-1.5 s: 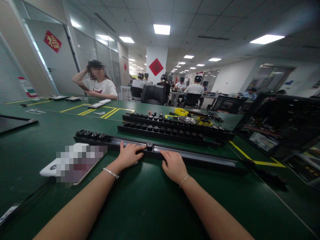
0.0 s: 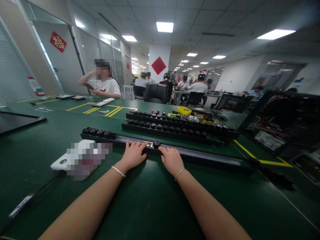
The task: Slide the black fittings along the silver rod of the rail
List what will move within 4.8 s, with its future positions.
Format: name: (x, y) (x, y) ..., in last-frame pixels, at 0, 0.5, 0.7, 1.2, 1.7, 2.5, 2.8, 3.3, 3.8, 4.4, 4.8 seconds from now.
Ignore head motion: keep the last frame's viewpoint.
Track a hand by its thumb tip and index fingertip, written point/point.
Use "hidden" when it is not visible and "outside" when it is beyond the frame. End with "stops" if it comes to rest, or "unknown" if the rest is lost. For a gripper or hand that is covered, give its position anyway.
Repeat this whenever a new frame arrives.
small black fitting: (157, 144) (158, 144) (158, 144) (158, 145) (159, 145) (162, 146) (161, 146) (164, 145) stops
right hand: (162, 156)/(158, 149) (163, 156)/(159, 149) (164, 156)/(160, 149) (165, 156)/(160, 149) (166, 156)/(161, 150) (168, 156)/(163, 150) (170, 157)/(164, 150) (172, 157)/(165, 150) (172, 158)/(166, 150) stops

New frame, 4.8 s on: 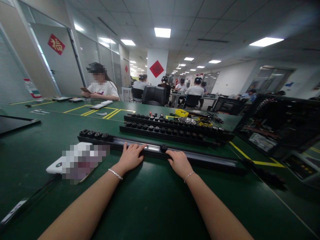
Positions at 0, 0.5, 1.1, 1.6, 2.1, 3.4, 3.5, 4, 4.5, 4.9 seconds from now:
small black fitting: (163, 148) (164, 148) (165, 148) (166, 148) (167, 149) (170, 149) stops
right hand: (169, 159)/(165, 154) (172, 160)/(167, 153) (172, 160)/(167, 154) (172, 160)/(168, 154) (174, 160)/(169, 154) (176, 160)/(172, 154) (176, 160)/(172, 154) (177, 160)/(172, 154) (178, 160)/(173, 155) (181, 161)/(174, 154)

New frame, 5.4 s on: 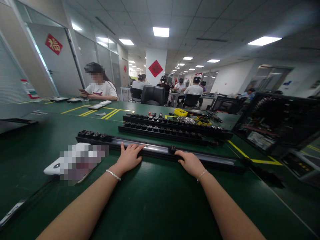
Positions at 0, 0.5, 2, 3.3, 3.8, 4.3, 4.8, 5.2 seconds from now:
small black fitting: (172, 150) (173, 150) (175, 150) (178, 150) (179, 150) (180, 151) stops
right hand: (180, 160)/(174, 154) (180, 160)/(175, 155) (182, 160)/(177, 155) (186, 160)/(180, 156) (186, 160)/(181, 156) (187, 161)/(182, 157) (188, 161)/(183, 157) (190, 161)/(184, 157)

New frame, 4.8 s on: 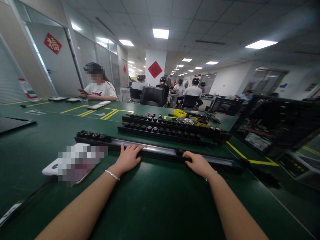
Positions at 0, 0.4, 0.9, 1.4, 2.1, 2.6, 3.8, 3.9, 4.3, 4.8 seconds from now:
small black fitting: (179, 151) (181, 152) (181, 152) (182, 152) (184, 153) (184, 152) (187, 153) (187, 153) (189, 153) (190, 153)
right hand: (187, 161)/(182, 158) (189, 162)/(183, 158) (189, 162)/(184, 158) (192, 163)/(185, 158) (194, 163)/(187, 158) (195, 164)/(187, 158) (197, 164)/(191, 160) (198, 164)/(190, 159) (198, 164)/(192, 160) (198, 164)/(193, 161)

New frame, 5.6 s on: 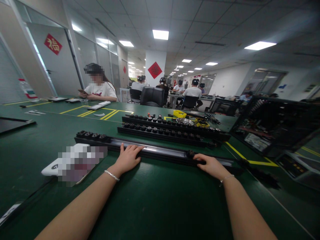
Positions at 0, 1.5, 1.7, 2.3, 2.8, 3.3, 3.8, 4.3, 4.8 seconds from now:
small black fitting: (190, 154) (196, 154) (196, 154) (194, 153) (196, 153) (199, 153) stops
right hand: (199, 165)/(193, 159) (190, 153)/(196, 154) (190, 153)/(195, 150) (190, 154)/(194, 151) (192, 155)/(196, 150) (195, 154)/(198, 151) (195, 154)/(199, 150) (197, 155)/(200, 149) (198, 155)/(202, 150)

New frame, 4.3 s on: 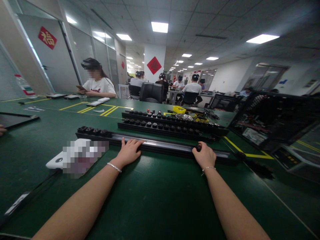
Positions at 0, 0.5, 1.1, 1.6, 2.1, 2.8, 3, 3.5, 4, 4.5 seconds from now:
small black fitting: (199, 147) (199, 147) (203, 149) (207, 148) (207, 149) (210, 148) (209, 149) (212, 149) stops
right hand: (195, 148)/(199, 143) (196, 148)/(201, 144) (200, 149)/(204, 145) (203, 149)/(208, 143) (204, 149)/(208, 145) (206, 149)/(210, 145) (206, 149)/(209, 145) (208, 149)/(213, 144) stops

